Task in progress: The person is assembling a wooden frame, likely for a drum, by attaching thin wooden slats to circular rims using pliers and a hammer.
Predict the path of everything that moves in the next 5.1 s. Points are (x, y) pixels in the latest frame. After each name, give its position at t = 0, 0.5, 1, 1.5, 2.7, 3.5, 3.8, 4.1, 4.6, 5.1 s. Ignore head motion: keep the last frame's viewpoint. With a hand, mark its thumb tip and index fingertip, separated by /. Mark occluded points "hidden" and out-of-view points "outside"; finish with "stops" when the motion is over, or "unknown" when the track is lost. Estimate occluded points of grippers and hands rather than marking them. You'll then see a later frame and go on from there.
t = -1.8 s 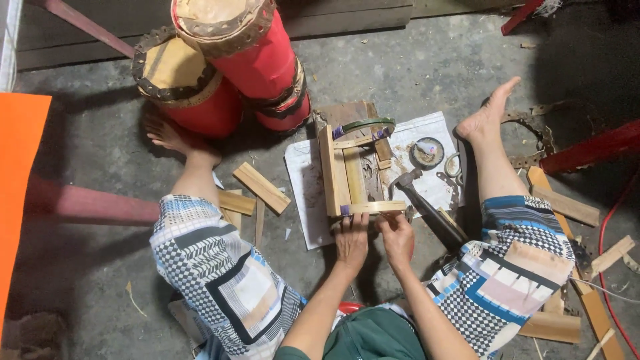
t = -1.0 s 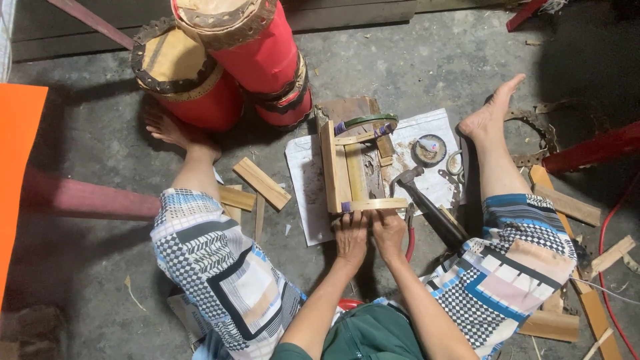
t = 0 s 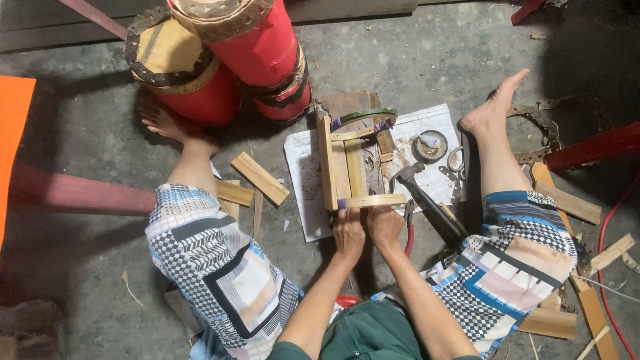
red-handled pliers: (409, 226) (409, 226) (409, 226) (409, 226) (409, 226) (409, 226) (409, 226) (409, 226) (408, 223) (398, 247)
left hand: (355, 220)/(358, 209) (361, 212)/(361, 209) (367, 210)/(365, 217) (366, 210)/(366, 220) (363, 215)/(362, 221) (365, 210)/(366, 221) (363, 206)/(364, 216) (364, 215)/(364, 219) stops
right hand: (372, 207)/(375, 216) (373, 207)/(376, 216) (373, 209)/(375, 217) (374, 209)/(374, 215) (372, 210)/(374, 221) (375, 214)/(373, 221) (376, 212)/(372, 219) (384, 222)/(381, 221) (393, 233)/(417, 229) (390, 271)/(400, 260)

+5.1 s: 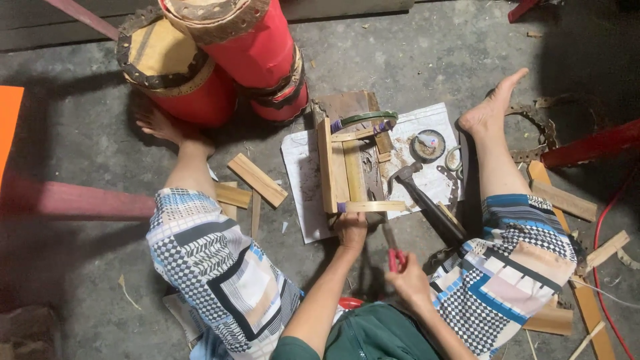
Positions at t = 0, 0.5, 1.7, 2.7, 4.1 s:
red-handled pliers: (393, 251) (374, 228) stops
right hand: (386, 275)/(395, 264) (371, 247)/(380, 226) (369, 245)/(378, 225) (366, 245)/(379, 224) (368, 238)/(385, 219)

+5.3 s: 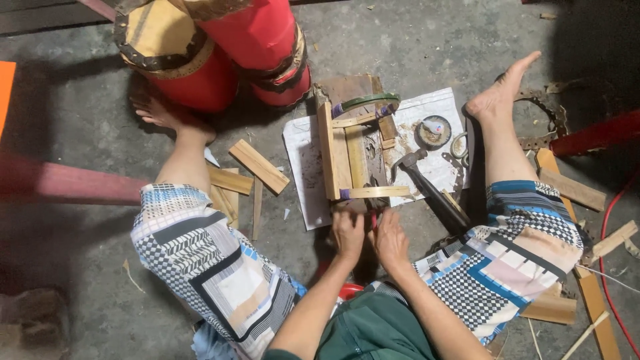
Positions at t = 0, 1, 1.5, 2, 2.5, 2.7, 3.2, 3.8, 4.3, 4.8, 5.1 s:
wooden slat drum frame with bamboo rims: (356, 150) (358, 149) (358, 149) (359, 148) (357, 150) (361, 147) (359, 146) (361, 147) (347, 149) (328, 133) (323, 126)
red-handled pliers: (375, 214) (372, 215) (374, 214) (378, 213) (371, 218) (379, 214) (375, 213) (396, 225) (403, 212) stops
left hand: (359, 213)/(353, 212) (342, 194)/(343, 198) (344, 190)/(344, 196) (340, 197)/(341, 201) (343, 196)/(344, 200) (344, 197)/(345, 201) (343, 193)/(344, 195) (340, 201)/(340, 205) (346, 193)/(344, 194) (346, 168)/(338, 163) (340, 170)/(341, 167)
right hand: (371, 233)/(386, 214) (366, 228)/(379, 211) (366, 226)/(379, 208) (370, 225)/(385, 207) (364, 235)/(377, 220) (370, 224)/(385, 209) (367, 227)/(383, 211) (384, 243)/(399, 229) (385, 223)/(396, 224) (387, 223)/(407, 222) (407, 205)/(426, 197)

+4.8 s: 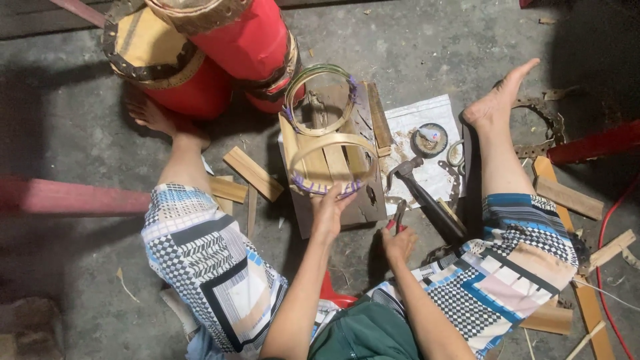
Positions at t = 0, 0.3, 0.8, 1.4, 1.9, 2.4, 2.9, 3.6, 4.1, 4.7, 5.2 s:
wooden slat drum frame with bamboo rims: (322, 143) (317, 137) (351, 162) (359, 175) (362, 170) (364, 176) (365, 175) (363, 165) stops
left hand: (340, 179)/(333, 173) (334, 182)/(336, 177) (336, 207)/(353, 217) (320, 206)/(345, 222) (287, 191)/(289, 183) (310, 167)/(303, 149) (313, 164)/(307, 146) (302, 149)/(289, 140) (397, 179)/(400, 157) stops
right hand: (383, 230)/(404, 229) (403, 214)/(422, 205) (443, 159)/(427, 145) (418, 173)/(411, 168) (416, 173)/(412, 168) (418, 176)/(425, 155) (418, 177)/(423, 156) (416, 160)/(423, 139) (432, 160)/(420, 145) (434, 158)/(420, 144) (416, 166)/(410, 156)

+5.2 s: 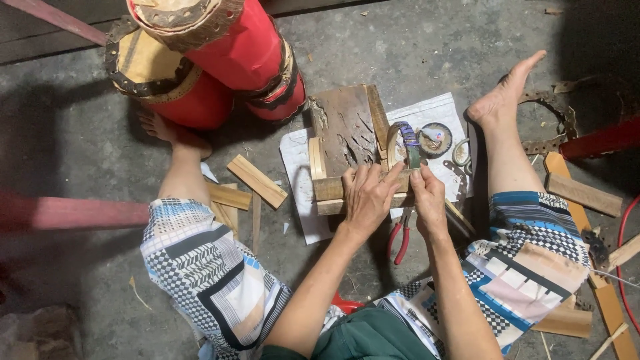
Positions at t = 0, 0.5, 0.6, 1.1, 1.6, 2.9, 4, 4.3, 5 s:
wooden slat drum frame with bamboo rims: (364, 172) (364, 176) (364, 177) (385, 139) (397, 137) (361, 169) (358, 165) stops
left hand: (399, 186)/(402, 165) (398, 191)/(403, 172) (397, 196)/(402, 177) (388, 192)/(363, 169) (396, 194)/(363, 172) (345, 209)/(341, 205) (342, 211)/(340, 216) (342, 214)/(337, 219) (345, 208)/(341, 219)
right hand: (417, 172)/(411, 162) (415, 179)/(409, 176) (415, 183)/(408, 179) (407, 172)/(406, 168) (372, 189)/(372, 187) (352, 214)/(344, 212) (384, 225)/(392, 212) (379, 213)/(382, 208) (367, 217)/(372, 213)

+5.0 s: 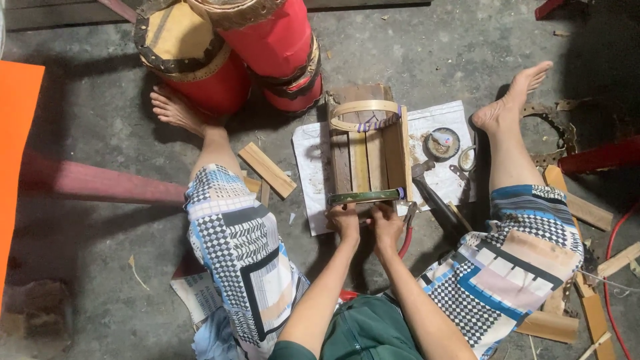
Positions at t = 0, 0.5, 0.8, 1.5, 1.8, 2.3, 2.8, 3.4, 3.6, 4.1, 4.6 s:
left hand: (353, 196)/(348, 207) (351, 200)/(347, 207) (350, 197)/(343, 205) (352, 178)/(347, 174) (357, 178)/(352, 175) (357, 178)/(353, 177) (341, 210)/(335, 192) (354, 198)/(337, 196) (352, 200)/(338, 199) (348, 204)/(342, 203) (349, 204)/(344, 204)
right hand: (373, 207)/(378, 204) (371, 204)/(374, 202) (355, 204)/(360, 197) (361, 203)/(361, 203) (361, 202)/(359, 198) (363, 202)/(359, 196) (360, 203)/(354, 197) (361, 204)/(362, 202) stops

